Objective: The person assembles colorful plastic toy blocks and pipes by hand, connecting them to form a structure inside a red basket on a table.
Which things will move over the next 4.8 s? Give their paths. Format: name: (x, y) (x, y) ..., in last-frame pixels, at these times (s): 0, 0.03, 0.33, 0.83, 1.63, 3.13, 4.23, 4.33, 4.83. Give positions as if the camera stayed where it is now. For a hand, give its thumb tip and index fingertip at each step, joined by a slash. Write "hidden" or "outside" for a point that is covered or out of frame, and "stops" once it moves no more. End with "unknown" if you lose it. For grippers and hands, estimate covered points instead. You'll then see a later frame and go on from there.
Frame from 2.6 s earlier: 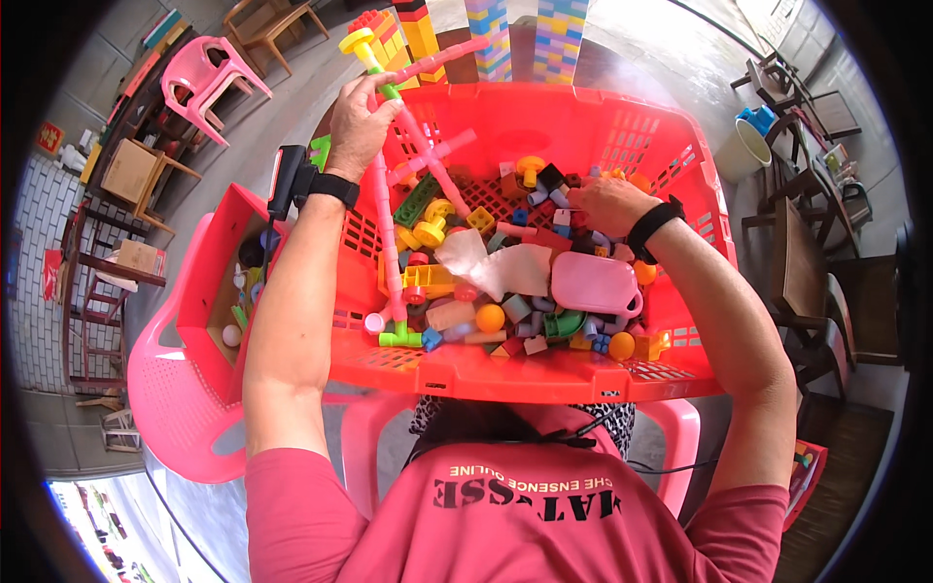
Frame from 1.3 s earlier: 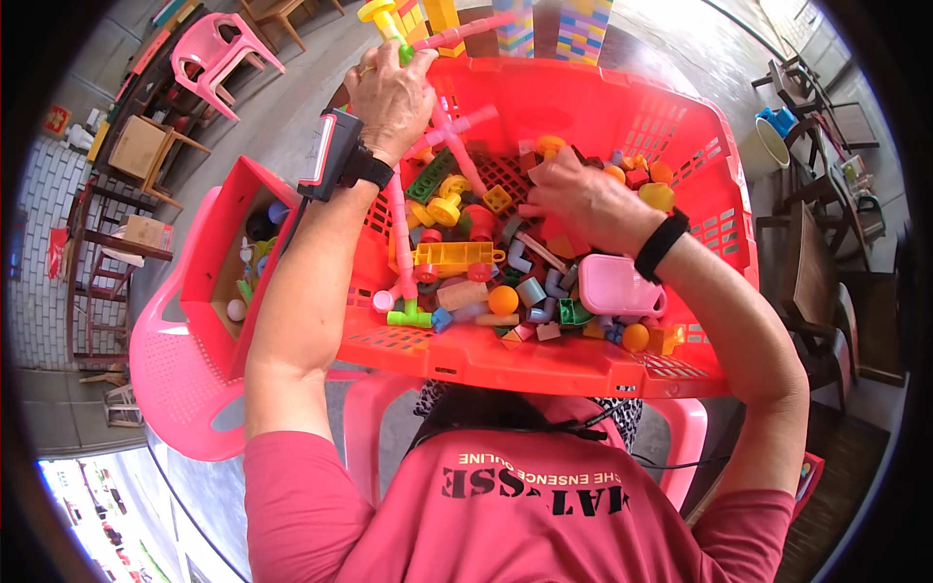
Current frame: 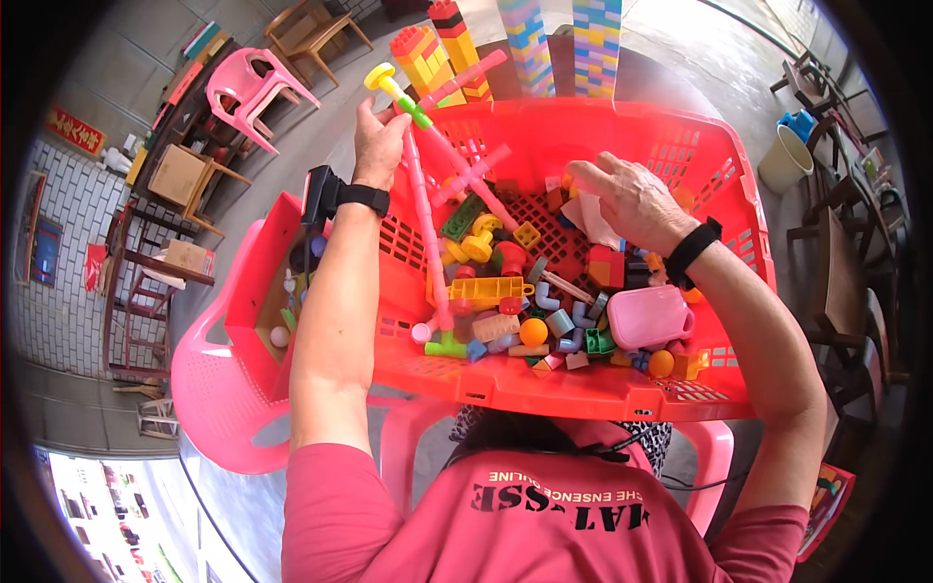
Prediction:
pink pipe assembly with green connector: (442, 141) (443, 140) (442, 142) (476, 125) (474, 136) (458, 118) (481, 139) (483, 139) (504, 165)
yellow wheel cap: (380, 76) (380, 76) (382, 76) (438, 37) (431, 43) (336, 69) (396, 43) (400, 58) (426, 79)
short salmon-pink pipe piece: hidden hidden (556, 183) (594, 175) (601, 167) (594, 168) (614, 124) (612, 126) (610, 137)
left hand: (406, 113)/(370, 94) (407, 114)/(373, 96) (399, 98)/(364, 83) (466, 102)/(455, 79) (489, 137)/(487, 126) (508, 117)/(523, 105) (530, 169)/(539, 146) (529, 158)/(536, 135) (476, 87)/(509, 97)
right hand: (592, 195)/(577, 174) (591, 196)/(577, 176) (587, 205)/(573, 188) (601, 193)/(585, 156) (604, 172)/(607, 164) (606, 168)/(609, 160) (634, 121)/(627, 114) (632, 125)/(625, 117) (627, 135)/(621, 125)

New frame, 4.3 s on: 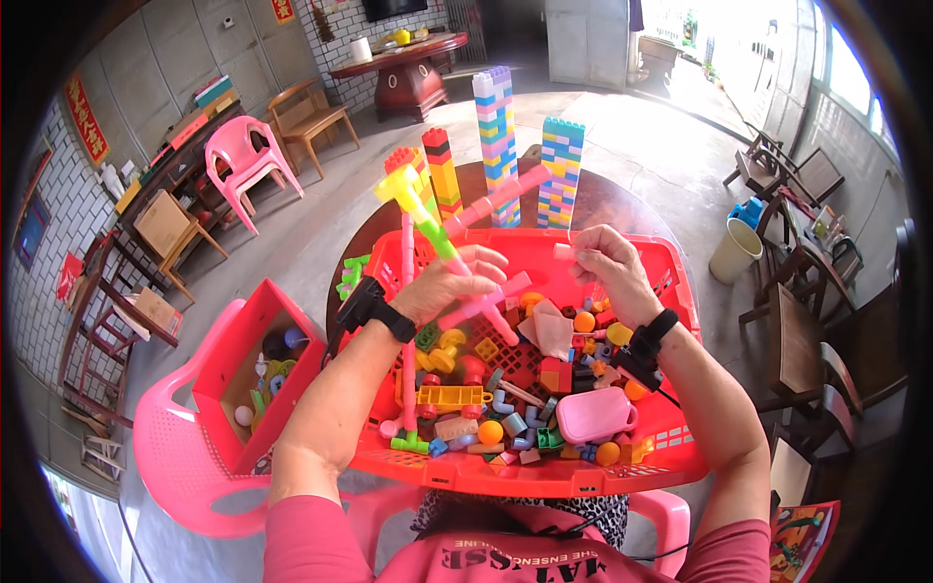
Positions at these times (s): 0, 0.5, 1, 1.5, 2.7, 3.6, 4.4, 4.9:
pink pipe assembly with green connector: (456, 264) (472, 289) (478, 291) (475, 284) (510, 340) (514, 301) (435, 275) (437, 285)
yellow wheel cap: (397, 184) (417, 208) (431, 205) (458, 203) (574, 303) (617, 271) (594, 346) (594, 346)
short salmon-pink pipe piece: (566, 252) (565, 261) (559, 264) (568, 302) (583, 341) (523, 360) stops
left hand: (493, 283)/(501, 262) (456, 220)/(481, 228) (478, 244)/(489, 232) (497, 256)/(499, 231) (572, 321)/(563, 311) (531, 262)/(543, 238) (446, 240)/(430, 191) (449, 246)/(430, 193)
right hand: (581, 253)/(576, 245) (576, 262)/(572, 253) (570, 266)/(568, 256) (559, 309)/(564, 296) (554, 314)/(564, 277) (601, 284)/(603, 266) (593, 288)/(581, 244) (577, 302)/(567, 276)

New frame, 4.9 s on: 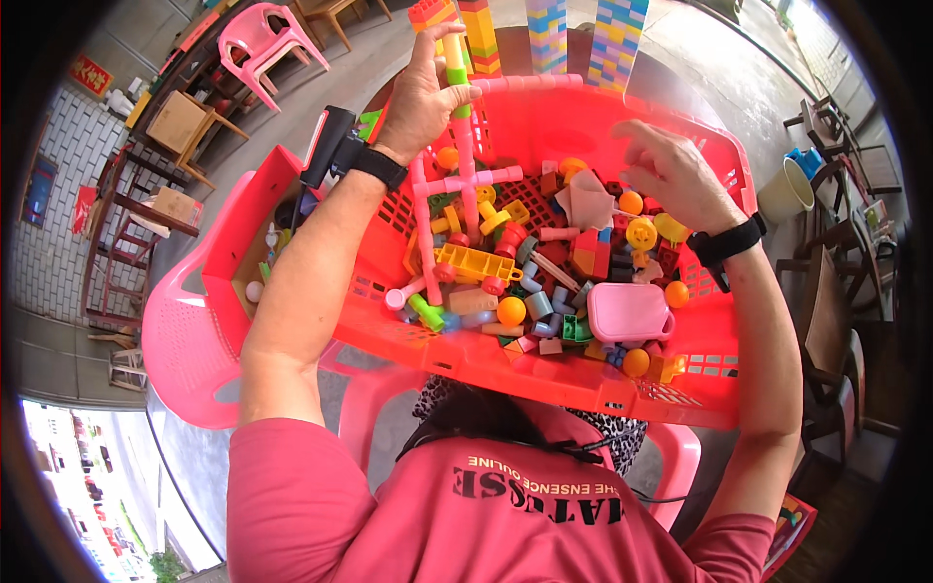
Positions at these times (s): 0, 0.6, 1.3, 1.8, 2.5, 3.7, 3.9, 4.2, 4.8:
pink pipe assembly with green connector: (464, 134) (454, 138) (520, 149) (560, 184) (567, 181) (452, 86) (451, 82) (459, 96) (485, 141)
short salmon-pink pipe piece: (558, 233) (609, 177) (676, 101) (629, 53) (578, 67) outside outside outside (493, 42)
left hand: (480, 91)/(460, 33) (475, 99)/(440, 30) (540, 117)/(531, 69) (591, 159)/(596, 143) (593, 163)/(596, 149) (463, 88)/(461, 86) (462, 89)/(460, 88) (469, 97)/(468, 92) (498, 113)/(504, 104)
right hand: (629, 175)/(620, 143) (568, 269)/(569, 252) (677, 115)/(672, 77) (644, 77)/(631, 13) (587, 82)/(570, 40) (659, 141)/(663, 126) (659, 145)/(663, 135) (651, 154)/(657, 144) (602, 245)/(588, 222)

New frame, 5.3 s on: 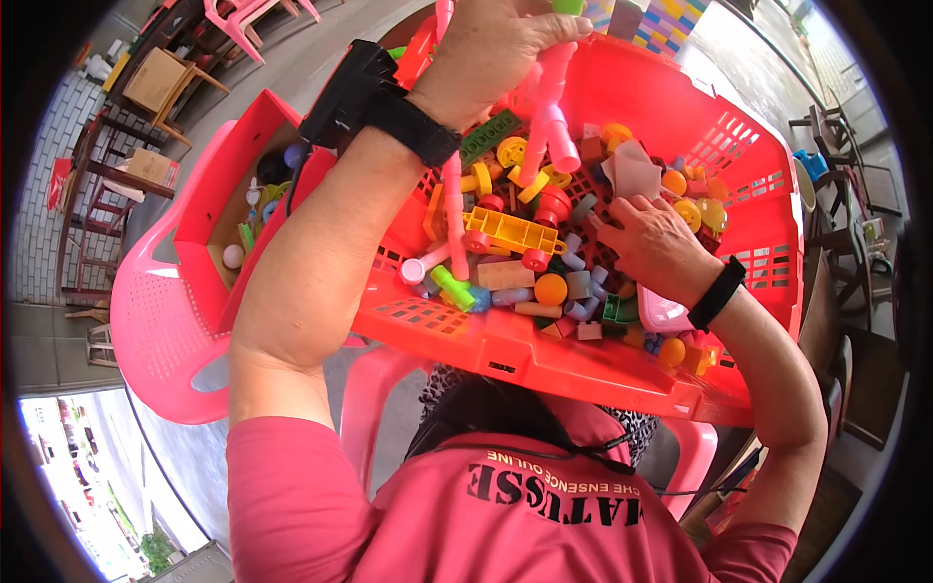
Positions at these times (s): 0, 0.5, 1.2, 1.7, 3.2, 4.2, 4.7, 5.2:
pink pipe assembly with green connector: (554, 70) outside outside outside (562, 103) (562, 103) (552, 98) (521, 37)
short salmon-pink pipe piece: hidden hidden hidden hidden (609, 12) (609, 12) (605, 12) outside
long pink pipe: (452, 182) (452, 182) (481, 185) (727, 25) (705, 165) (681, 196) (689, 181) (689, 181)
short pink pipe segment: (443, 17) hidden hidden outside (603, 64) (615, 141) (626, 143) (650, 100)
left hand: (582, 12)/(583, 8) outside outside outside (620, 76)/(625, 63) (618, 165)/(607, 135) (554, 109)/(532, 96) (534, 17)/(529, 34)
right hand: (622, 258)/(609, 239) (594, 252)/(564, 204) (467, 118)/(464, 107) (706, 76)/(680, 53) (645, 127)/(625, 146) (637, 140)/(627, 135) (641, 155)/(649, 137) (670, 129)/(667, 105)

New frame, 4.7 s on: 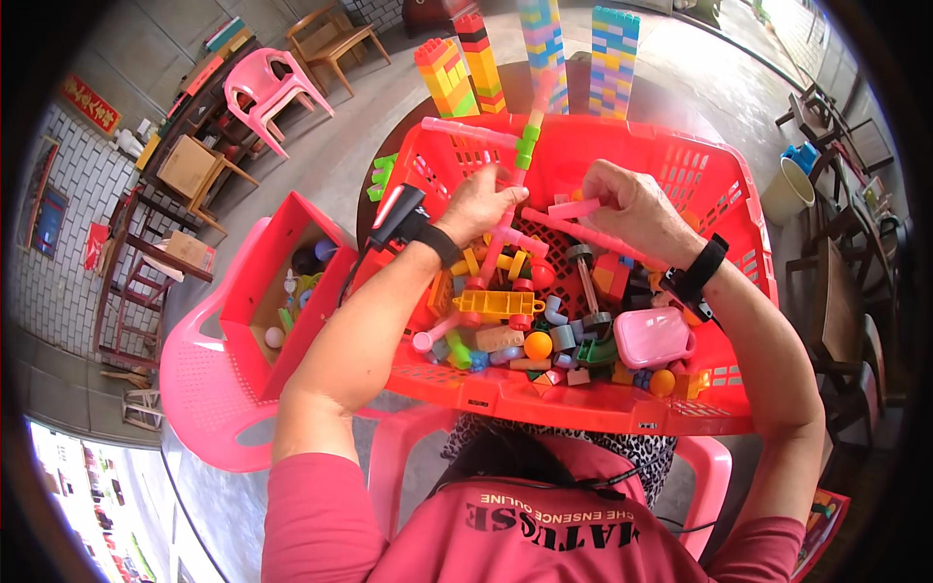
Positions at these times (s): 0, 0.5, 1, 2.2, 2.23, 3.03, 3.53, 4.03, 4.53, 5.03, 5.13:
pink pipe assembly with green connector: (516, 182) (468, 144) (460, 126) (482, 125) (482, 125) (484, 178) (491, 219) (488, 243) (487, 210) (503, 220) (505, 224)
short salmon-pink pipe piece: (542, 93) (426, 19) (436, 6) (479, 20) (482, 21) (455, 50) (480, 92) (492, 114) (487, 110) (482, 107) (497, 105)
short pink pipe segment: (573, 208) (573, 169) (546, 205) (531, 224) (528, 225) (562, 239) (556, 278) (539, 303) (555, 254) (562, 257) (561, 259)
yellow toy wagon with red wheels: (497, 303) (497, 303) (497, 303) (497, 303) (497, 303) (497, 303) (487, 338) (488, 345) (499, 338) stops
left hand: (524, 189)/(507, 180) (480, 120)/(482, 134) (485, 114)/(481, 123) (506, 123)/(488, 124) (506, 121)/(487, 122) (509, 192)/(510, 183) (511, 238)/(508, 226) (505, 267)/(500, 258) (513, 225)/(506, 212) (520, 235)/(515, 219) (525, 240)/(513, 222)
right hand: (593, 213)/(596, 196) (600, 186)/(595, 166) (569, 221)/(580, 201) (553, 247)/(559, 226) (552, 249)/(558, 228) (578, 257)/(580, 235) (573, 278)/(574, 262) (570, 310)/(567, 292) (584, 261)/(576, 247) (599, 261)/(586, 250) (596, 265)/(587, 256)

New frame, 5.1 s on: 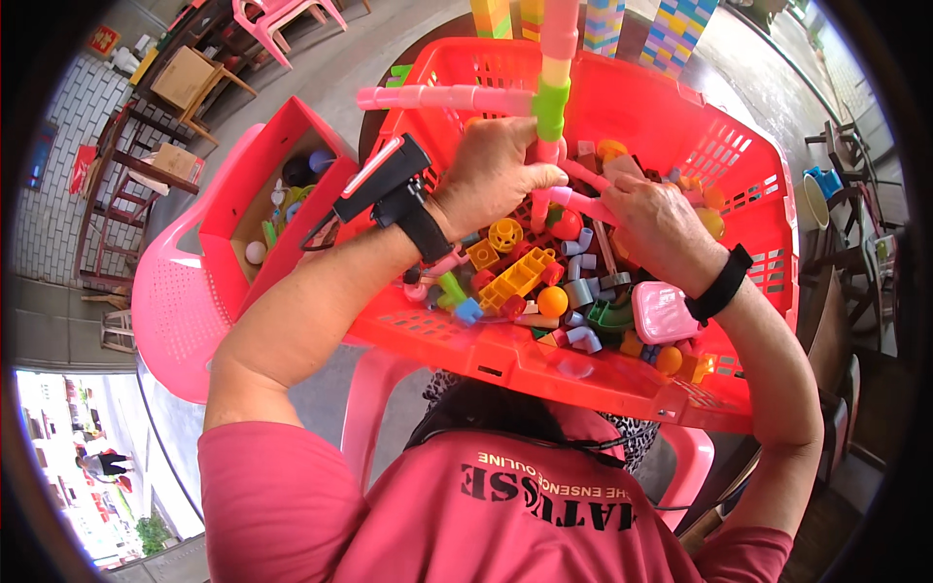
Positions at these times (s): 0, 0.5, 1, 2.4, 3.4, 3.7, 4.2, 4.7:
pink pipe assembly with green connector: (547, 154) (547, 152) (539, 135) (514, 81) stops
short salmon-pink pipe piece: (561, 26) (564, 27) (546, 8) outside stops
long pink pipe: (588, 175) (588, 175) (633, 152) (632, 134) hidden hidden (653, 229) (657, 238)
short pink pipe segment: (593, 207) (616, 226) (613, 219) hidden hidden hidden hidden hidden
left hand: (561, 178)/(550, 155) (559, 175)/(556, 154) (562, 158)/(551, 143) (611, 66)/(613, 86) (675, 149)/(661, 124) (672, 154)/(662, 108) (680, 178)/(672, 135) (646, 190)/(629, 153)
right hand: (627, 222)/(619, 211) (607, 160)/(609, 150) (600, 128)/(595, 108) (640, 129)/(631, 151) (663, 119)/(656, 89) (670, 120)/(664, 98) (683, 141)/(680, 131) (671, 132)/(672, 135)

